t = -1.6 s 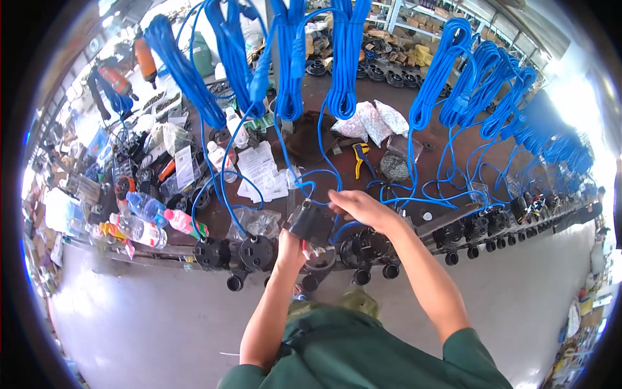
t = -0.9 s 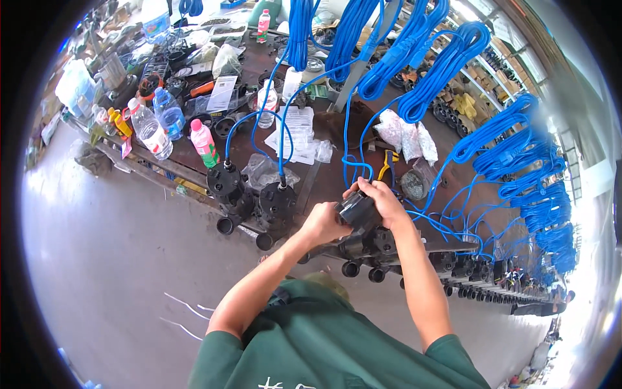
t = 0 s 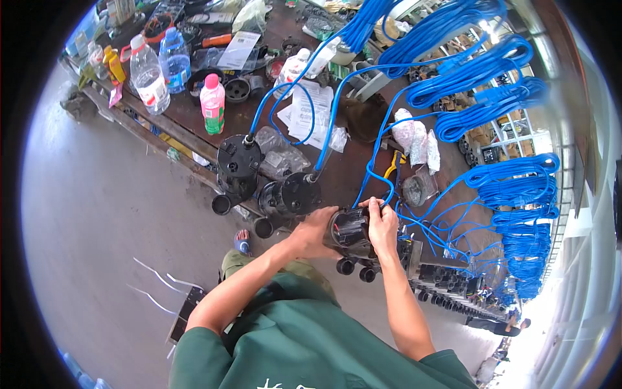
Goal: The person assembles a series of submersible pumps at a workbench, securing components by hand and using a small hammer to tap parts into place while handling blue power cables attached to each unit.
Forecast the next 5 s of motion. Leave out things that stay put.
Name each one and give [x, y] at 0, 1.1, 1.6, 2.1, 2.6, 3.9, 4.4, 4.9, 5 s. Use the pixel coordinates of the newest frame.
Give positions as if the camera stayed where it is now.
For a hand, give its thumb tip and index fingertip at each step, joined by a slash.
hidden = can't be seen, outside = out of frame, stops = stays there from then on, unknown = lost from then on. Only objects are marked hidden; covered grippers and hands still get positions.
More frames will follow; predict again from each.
black pump cap with blue cable: [351, 228] [403, 231] [400, 227] [457, 209] [475, 194] [448, 201] [409, 208] [401, 216] [401, 214]
small steel hammer: [416, 261] [416, 261] [416, 261] [416, 261] [416, 259] [374, 250] [351, 233] [384, 241] [389, 242]
left hand: [338, 252]/[336, 205] [330, 247]/[319, 209] [312, 260]/[304, 245] [331, 251]/[318, 213] [359, 251]/[343, 209] [340, 252]/[344, 210] stops
right hand: [373, 198]/[365, 205] [353, 205]/[349, 205] [343, 213]/[343, 209] [349, 216]/[342, 204] [429, 272]/[429, 255] [375, 266]/[382, 262] [357, 251]/[365, 243] [386, 258]/[391, 258] [392, 259]/[396, 257]

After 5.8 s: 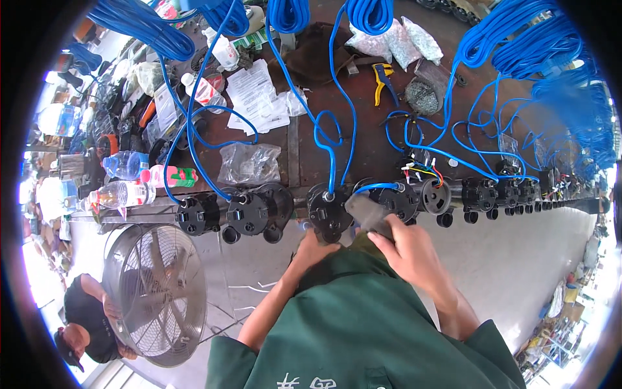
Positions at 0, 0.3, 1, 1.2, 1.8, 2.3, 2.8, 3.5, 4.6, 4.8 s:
small steel hammer: [369, 214] [414, 212] [500, 225] [511, 209] [506, 186] [524, 191] stops
black pump cap with blue cable: hidden hidden [415, 135] [415, 135] [403, 136] [395, 132] [395, 149] [437, 153] [441, 165] [442, 167]
left hand: [338, 247]/[324, 229] [343, 240]/[334, 228] [333, 256]/[319, 251] [417, 249]/[417, 243] [393, 158]/[403, 151] [384, 157]/[393, 143] [384, 149]/[387, 135] [436, 165]/[425, 133] [450, 192]/[422, 173] [439, 195]/[420, 173]
right hand: [376, 238]/[385, 227] [404, 237]/[410, 244] [500, 241]/[511, 237] [516, 224]/[524, 216] [517, 197]/[525, 184] [535, 204]/[540, 197] [447, 97]/[433, 101] [431, 127]/[423, 134] [441, 130]/[437, 140] [444, 132]/[439, 143]

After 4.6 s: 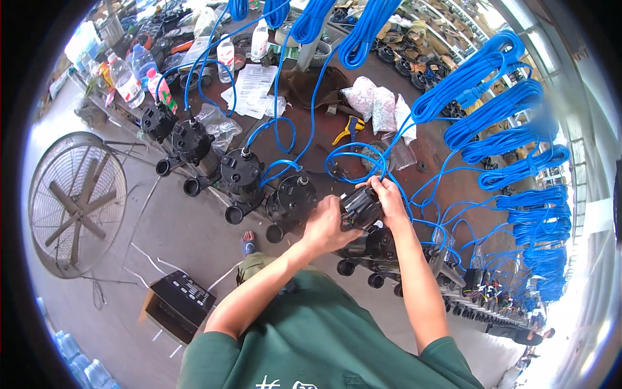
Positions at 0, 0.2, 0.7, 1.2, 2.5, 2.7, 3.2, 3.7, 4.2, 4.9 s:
small steel hammer: [442, 261] [442, 261] [442, 261] [442, 261] [442, 261] [442, 261] [442, 261] [442, 261] [431, 273] [374, 257]
black pump cap with blue cable: [361, 208] [361, 210] [354, 218] [347, 219] [343, 221] [339, 219] [339, 224] [340, 228] stops
left hand: [358, 231]/[338, 203] [346, 231]/[336, 201] [334, 229]/[330, 196] [330, 232]/[326, 207] [326, 251]/[318, 209] [315, 252]/[312, 216] [317, 242]/[321, 208] [344, 229]/[336, 207] [342, 251]/[342, 203] [344, 249]/[340, 207]
right hand: [373, 175]/[366, 183] [375, 178]/[366, 186] [371, 188]/[363, 194] [366, 193]/[362, 198] [360, 200]/[355, 201] [354, 195]/[352, 198] [347, 203]/[348, 205] [459, 258]/[456, 250] [453, 279]/[462, 266] [375, 267]/[381, 260]

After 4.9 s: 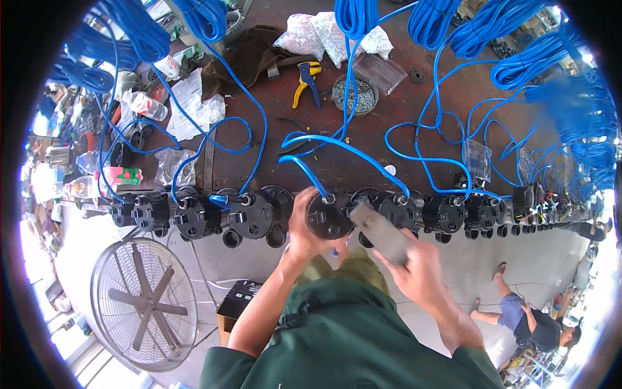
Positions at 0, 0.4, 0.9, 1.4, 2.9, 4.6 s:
small steel hammer: [381, 234] [339, 224] [385, 197] [364, 206] [420, 254] [384, 268]
black pump cap with blue cable: [329, 216] [317, 225] [307, 234] [302, 234] [329, 217] [324, 215]
left hand: [346, 233]/[318, 191] [350, 237]/[324, 188] [352, 228]/[324, 187] [350, 230]/[322, 186] [337, 245]/[326, 234] [331, 253]/[330, 245]
right hand: [380, 254]/[387, 241] [341, 248]/[351, 236] [382, 230]/[394, 225] [361, 243]/[372, 239] [403, 271]/[404, 274] [373, 281]/[380, 285]

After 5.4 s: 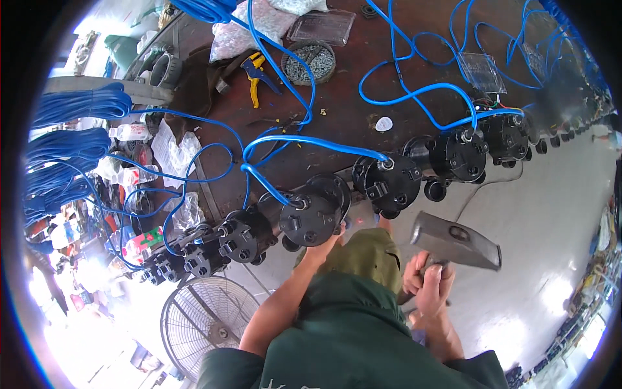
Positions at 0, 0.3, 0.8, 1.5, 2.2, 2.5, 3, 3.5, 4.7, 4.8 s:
small steel hammer: [455, 243] [406, 242] [410, 263] [403, 246] [411, 244] [437, 258] [468, 250] [497, 258] [502, 222] [503, 219]
black pump cap with blue cable: [307, 220] [305, 215] [309, 214] [318, 211] [307, 213] stops
left hand: [345, 229]/[341, 227] [342, 225]/[340, 227] [362, 227]/[354, 221] [344, 223]/[353, 210] [318, 247]/[324, 252] [316, 251]/[313, 250] [428, 262]/[426, 251] [439, 281]/[449, 261] [421, 254]/[430, 246] [420, 249]/[421, 242]
right hand: [426, 260]/[411, 273] [394, 260]/[391, 273] [409, 276]/[413, 261] [397, 262]/[405, 252] [404, 261]/[414, 253] [437, 272]/[445, 264] [473, 268]/[478, 253] [496, 278]/[501, 259] [491, 244]/[493, 234] [493, 243]/[493, 233]

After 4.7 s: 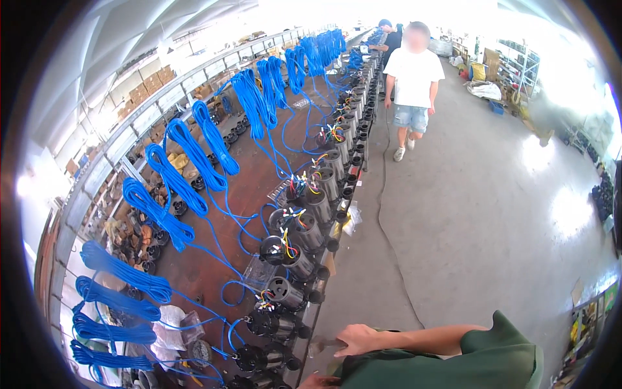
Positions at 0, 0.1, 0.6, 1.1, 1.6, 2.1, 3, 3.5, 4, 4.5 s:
small steel hammer: [322, 343] [322, 341] [312, 349] [319, 343] [322, 316] [326, 205] [330, 170] [315, 169] stops
black pump cap with blue cable: hidden hidden hidden hidden hidden hidden [261, 307] [259, 303] [243, 286] [247, 275]
left hand: outside/[338, 379] [336, 386]/[338, 380] outside/[335, 387] [335, 385]/[334, 380] [338, 383]/[336, 380] [345, 341]/[336, 327] [251, 297]/[250, 300] [272, 295]/[263, 301] [243, 278]/[234, 285] [236, 280]/[240, 274]
right hand: [335, 356]/[344, 343] [338, 353]/[346, 341] [327, 360]/[337, 349] [330, 356]/[340, 350] [334, 332]/[345, 330] [345, 201]/[342, 198] [341, 158]/[331, 159] [285, 256]/[265, 253] [280, 248]/[261, 235] [252, 257]/[250, 252]

